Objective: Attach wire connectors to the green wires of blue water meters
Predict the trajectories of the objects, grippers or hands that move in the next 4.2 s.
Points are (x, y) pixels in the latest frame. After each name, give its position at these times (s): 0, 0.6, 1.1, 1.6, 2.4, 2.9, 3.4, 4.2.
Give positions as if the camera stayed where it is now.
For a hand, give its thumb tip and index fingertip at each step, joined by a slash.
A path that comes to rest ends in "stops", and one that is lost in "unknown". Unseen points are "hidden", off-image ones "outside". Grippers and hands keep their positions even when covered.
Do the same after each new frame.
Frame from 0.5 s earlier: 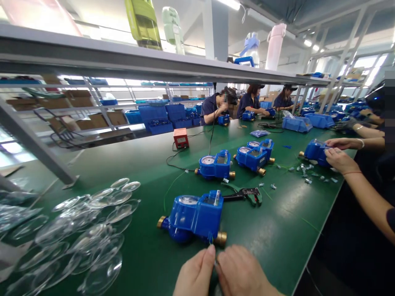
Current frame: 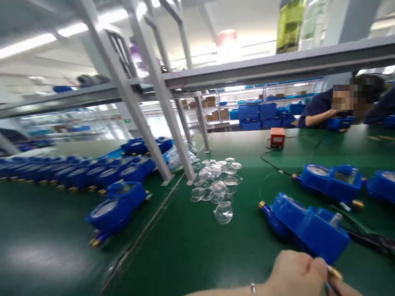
blue water meter: (305, 229) (305, 229) (305, 229) (305, 229) (305, 229) (305, 222) (226, 274) (156, 246)
small pale blue wire connector: hidden (313, 262) (311, 249) (311, 248) (307, 240) (310, 265) (253, 261) (190, 257)
left hand: (319, 264)/(322, 294) (313, 242)/(318, 270) (311, 229)/(313, 254) (313, 232)/(310, 252) (295, 215)/(293, 233) (292, 218)/(280, 192) outside/(208, 253) (151, 270)/(137, 247)

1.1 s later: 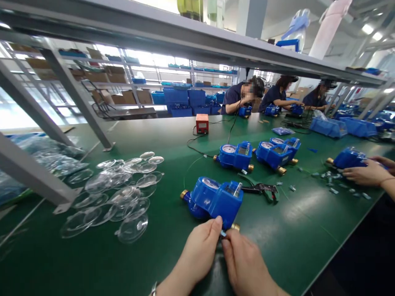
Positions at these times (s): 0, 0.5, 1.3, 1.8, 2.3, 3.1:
blue water meter: (213, 201) (213, 201) (213, 201) (217, 213) outside outside
small pale blue wire connector: (223, 234) (223, 234) (221, 228) (222, 251) (167, 291) outside
left hand: (221, 218)/(225, 239) (224, 219)/(223, 238) (209, 211)/(208, 229) (207, 214)/(197, 191) outside unknown
right hand: (226, 241)/(222, 244) (226, 230)/(224, 244) (235, 226)/(228, 238) (226, 226)/(241, 201) outside/(171, 271) outside

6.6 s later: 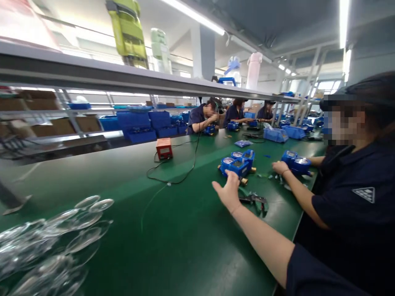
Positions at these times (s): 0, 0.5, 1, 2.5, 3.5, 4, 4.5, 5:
blue water meter: (232, 167) (233, 165) (186, 196) (161, 257) stops
clear plastic bag of connectors: outside outside outside hidden hidden hidden (232, 238) (241, 244)
right hand: (211, 185)/(215, 176) (231, 174)/(247, 159) (184, 211)/(204, 183) unknown

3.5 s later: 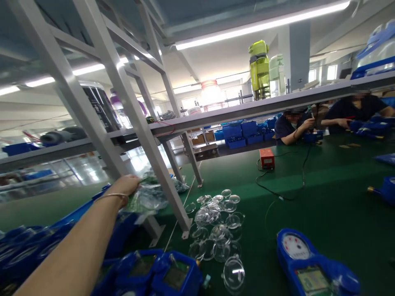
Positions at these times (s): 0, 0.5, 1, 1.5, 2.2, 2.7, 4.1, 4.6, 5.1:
clear plastic bag of connectors: hidden outside outside outside outside outside outside outside (274, 183)

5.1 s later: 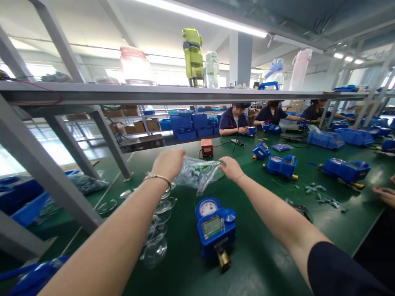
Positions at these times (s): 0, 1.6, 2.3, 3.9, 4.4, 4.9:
clear plastic bag of connectors: (197, 173) (191, 197) stops
small pale blue wire connector: hidden (280, 234) hidden (286, 255) hidden hidden
thin green wire: hidden (262, 211) hidden hidden (230, 250) (227, 252)
right hand: (219, 165)/(220, 162) (288, 243)/(276, 228) (252, 214)/(254, 203) unknown

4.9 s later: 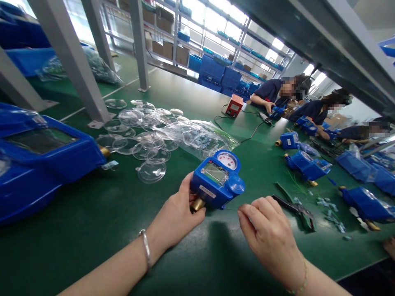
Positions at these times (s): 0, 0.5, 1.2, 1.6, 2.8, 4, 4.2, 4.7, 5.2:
small pale blue wire connector: hidden hidden hidden hidden (242, 239) (232, 240) (232, 240) (234, 239) (231, 241)
thin green wire: (230, 210) (230, 210) (219, 211) (224, 208) hidden (228, 227) (228, 227) (229, 234) (229, 236)
left hand: (202, 206)/(194, 173) (203, 207)/(192, 171) (212, 222)/(208, 215) (216, 214)/(222, 218) (226, 246)/(219, 244) (220, 237)/(222, 250) (221, 237)/(222, 250) (220, 238)/(221, 249) (224, 239)/(223, 247)
right hand: (242, 214)/(240, 217) (243, 216)/(241, 217) (232, 212)/(228, 214) (231, 208)/(225, 202) (249, 246)/(245, 225) (237, 252)/(242, 230) (238, 252)/(242, 229) (236, 252)/(249, 228) (228, 256)/(247, 227)

